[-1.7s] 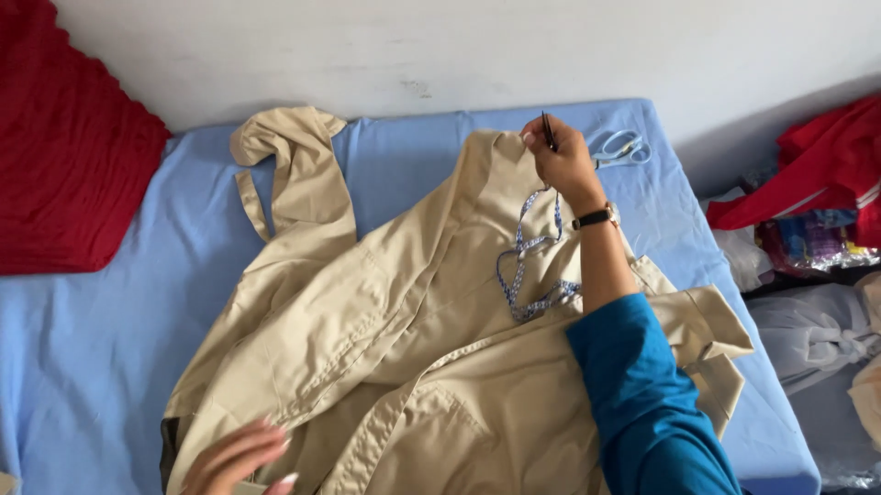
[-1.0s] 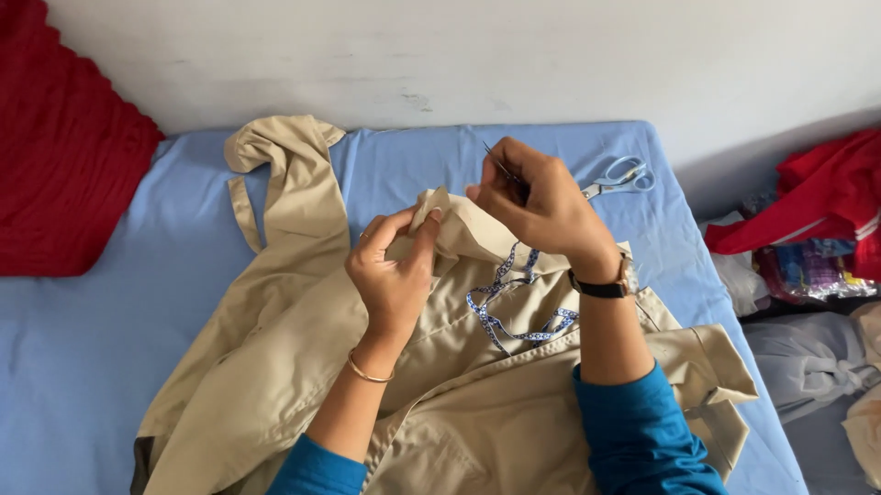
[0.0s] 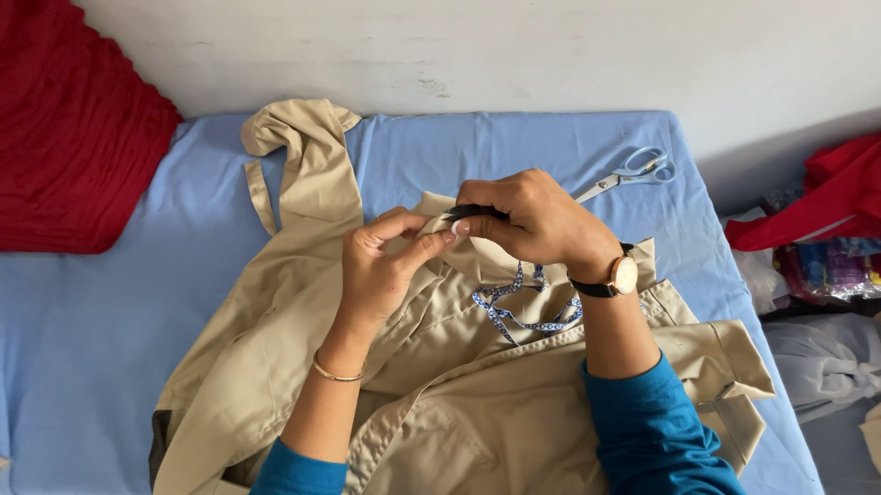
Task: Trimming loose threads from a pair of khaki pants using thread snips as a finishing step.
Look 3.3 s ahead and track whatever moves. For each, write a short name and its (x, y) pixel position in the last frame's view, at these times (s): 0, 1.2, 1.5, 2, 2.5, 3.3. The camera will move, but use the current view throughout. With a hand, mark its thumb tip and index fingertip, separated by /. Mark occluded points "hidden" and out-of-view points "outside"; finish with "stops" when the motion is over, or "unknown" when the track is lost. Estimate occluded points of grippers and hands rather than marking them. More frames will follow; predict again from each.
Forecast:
black thread snips with blue patterned lanyard: (475, 213) (486, 222) (544, 180) (528, 165) hidden hidden
left hand: (458, 237)/(452, 231) (442, 236)/(450, 247) (439, 232)/(448, 245) (426, 237)/(431, 242) (431, 245)/(438, 248) (436, 282)/(438, 267)
right hand: (457, 227)/(464, 221) (465, 234)/(462, 229) (527, 152)/(513, 177) (498, 182)/(498, 184) (546, 230)/(549, 193) outside/(873, 176)

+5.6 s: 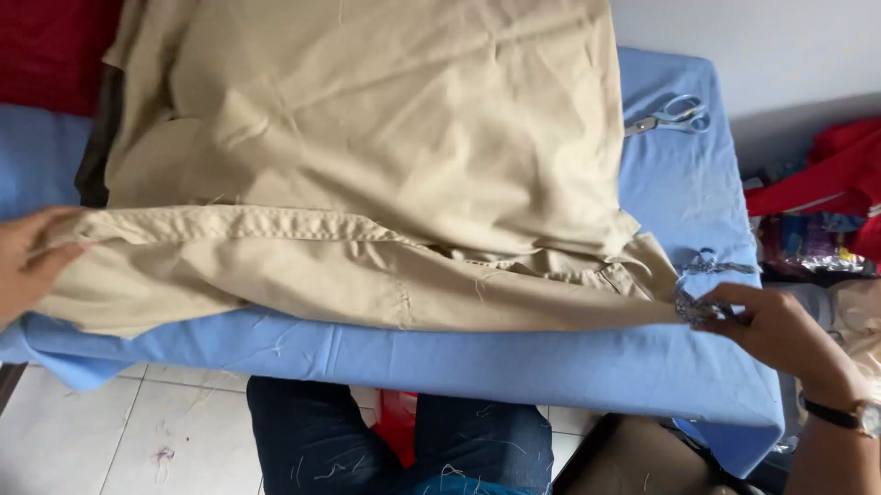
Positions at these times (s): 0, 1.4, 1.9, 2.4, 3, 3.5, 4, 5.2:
khaki garment: (372, 172) (351, 212) (374, 202) (365, 203) (360, 192) (360, 192) (360, 192) (373, 189)
black thread snips with blue patterned lanyard: (719, 313) (836, 400) (600, 236) (529, 247) (722, 218) (738, 292) (641, 326) (719, 301)
left hand: (90, 252)/(98, 227) (51, 267)/(32, 284) (205, 215)/(201, 187) (375, 215)/(365, 199) (323, 185)/(327, 189) (280, 200)/(284, 206) (257, 462)/(279, 431) (415, 485)/(415, 436)
right hand: (707, 331)/(707, 305) (791, 254)/(802, 252) (571, 233)/(581, 208) (510, 249)/(514, 221) (703, 195)/(698, 209) (705, 272)/(704, 278) (612, 315)/(620, 312) (698, 280)/(709, 288)

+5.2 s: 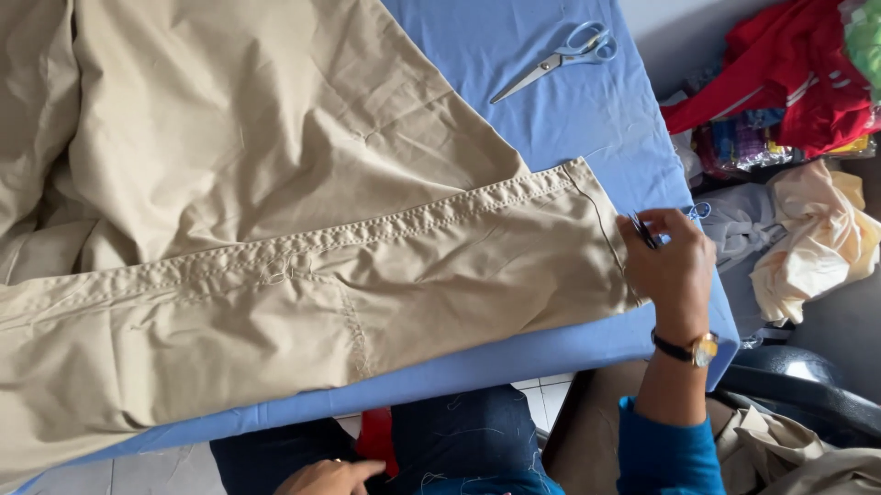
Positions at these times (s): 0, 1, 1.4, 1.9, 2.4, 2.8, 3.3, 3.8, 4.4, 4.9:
khaki garment: (262, 206) (282, 211) (289, 221) (281, 218) stops
black thread snips with blue patterned lanyard: (646, 234) (581, 212) (571, 232) (577, 240) (547, 240) (539, 237) (547, 232) (535, 236) (530, 239) (672, 220)
left hand: outside/(382, 449) (527, 248)/(518, 193) (527, 254)/(522, 200) (512, 221)/(506, 226) (502, 215)/(494, 224) (503, 216)/(496, 226) (517, 236)/(505, 223) (504, 228)/(499, 229) (512, 237)/(508, 240) unknown
right hand: (621, 217)/(635, 222) (551, 243)/(549, 228) (544, 254)/(556, 230) (543, 250)/(568, 240) (530, 247)/(535, 231) (526, 245)/(539, 230) (529, 237)/(544, 230) (522, 245)/(533, 229) (525, 243)/(531, 238) (663, 200)/(650, 228)

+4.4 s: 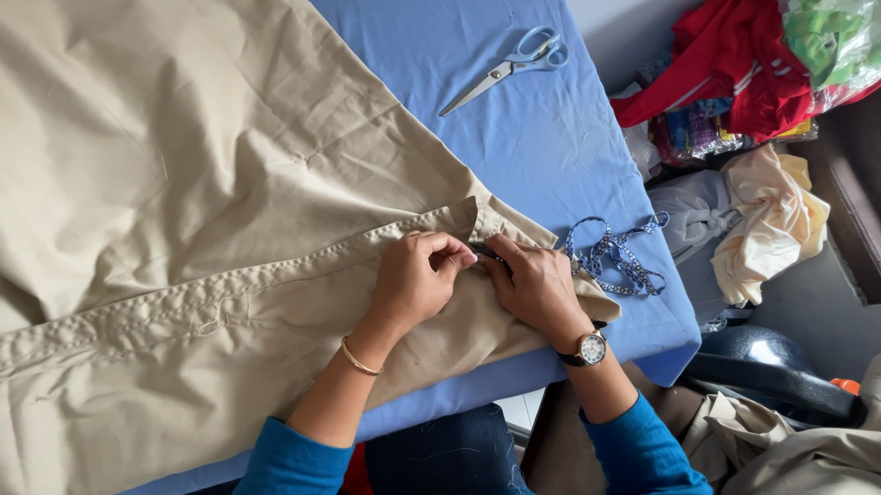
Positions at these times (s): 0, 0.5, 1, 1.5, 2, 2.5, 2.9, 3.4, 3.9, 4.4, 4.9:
khaki garment: (231, 245) (231, 245) (231, 245) (215, 257) (193, 266) (185, 283) stops
black thread snips with blue patterned lanyard: (490, 254) (630, 230) (557, 250) (550, 265) (591, 153) (311, 233) (297, 295) (314, 253) (309, 261) (268, 322) (265, 317)
right hand: (485, 259)/(491, 254) (619, 211)/(608, 239) (522, 262)/(536, 245) (524, 264)/(535, 258) (561, 140)/(541, 171) (288, 230)/(284, 251) (289, 304)/(297, 298) (304, 264)/(324, 271) (303, 271)/(318, 274) (258, 338)/(293, 324) (257, 330)/(291, 321)

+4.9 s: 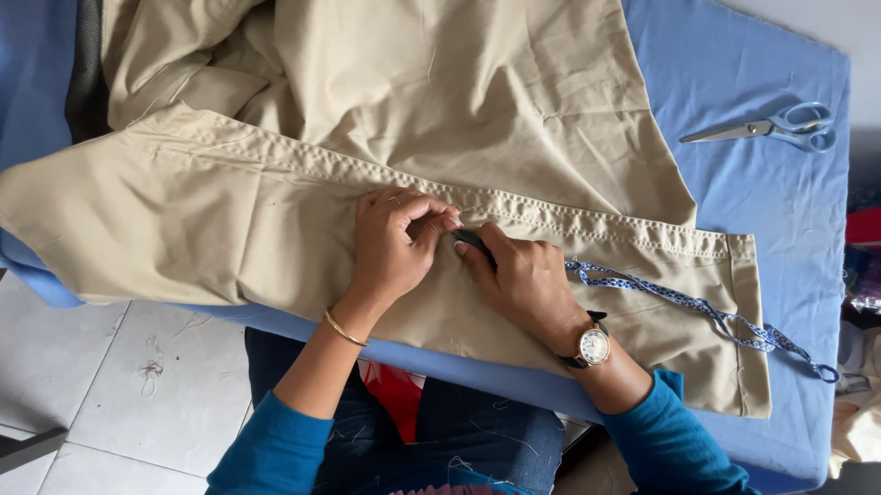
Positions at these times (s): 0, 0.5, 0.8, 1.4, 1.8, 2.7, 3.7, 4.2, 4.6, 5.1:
black thread snips with blue patterned lanyard: (472, 241) (470, 244) (464, 242) (498, 201) (494, 217) (428, 219) (451, 204) (443, 217) (438, 218) (413, 215)
left hand: (461, 218)/(452, 221) (455, 213)/(448, 218) (453, 213)/(448, 218) (447, 232)/(423, 207) (411, 200)/(405, 208) (398, 198)/(397, 209) (397, 208)/(397, 215) (388, 212)/(388, 215) (382, 205)/(374, 207) (379, 207)/(369, 209)
right hand: (463, 248)/(488, 256) (462, 249)/(484, 255) (455, 250)/(475, 254) (499, 200)/(501, 237) (483, 212)/(496, 236) (423, 226)/(451, 236) (440, 205)/(459, 223) (430, 218)/(451, 229) (424, 223)/(450, 230) (404, 222)/(435, 226)

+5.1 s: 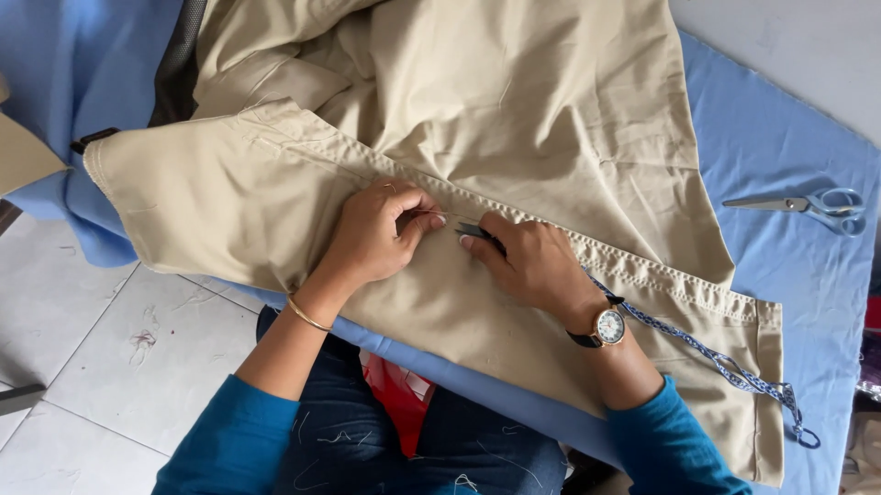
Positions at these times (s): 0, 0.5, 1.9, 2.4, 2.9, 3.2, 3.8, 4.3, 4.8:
black thread snips with blue patterned lanyard: (476, 232) (475, 233) (482, 236) (479, 235) (484, 237) (502, 224) (503, 227) (484, 239) (484, 237)
left hand: (444, 220)/(433, 220) (451, 223)/(440, 224) (452, 227)/(441, 231) (452, 229)/(442, 235) (451, 227)/(440, 234) (459, 232)/(455, 217) (452, 215)/(445, 223) stops
right hand: (467, 238)/(493, 246) (464, 239)/(487, 248) (470, 244)/(492, 247) (469, 243)/(490, 249) (476, 241)/(488, 251) (506, 223)/(510, 254) (495, 228)/(501, 252) (469, 243)/(484, 249) (472, 238)/(486, 253)

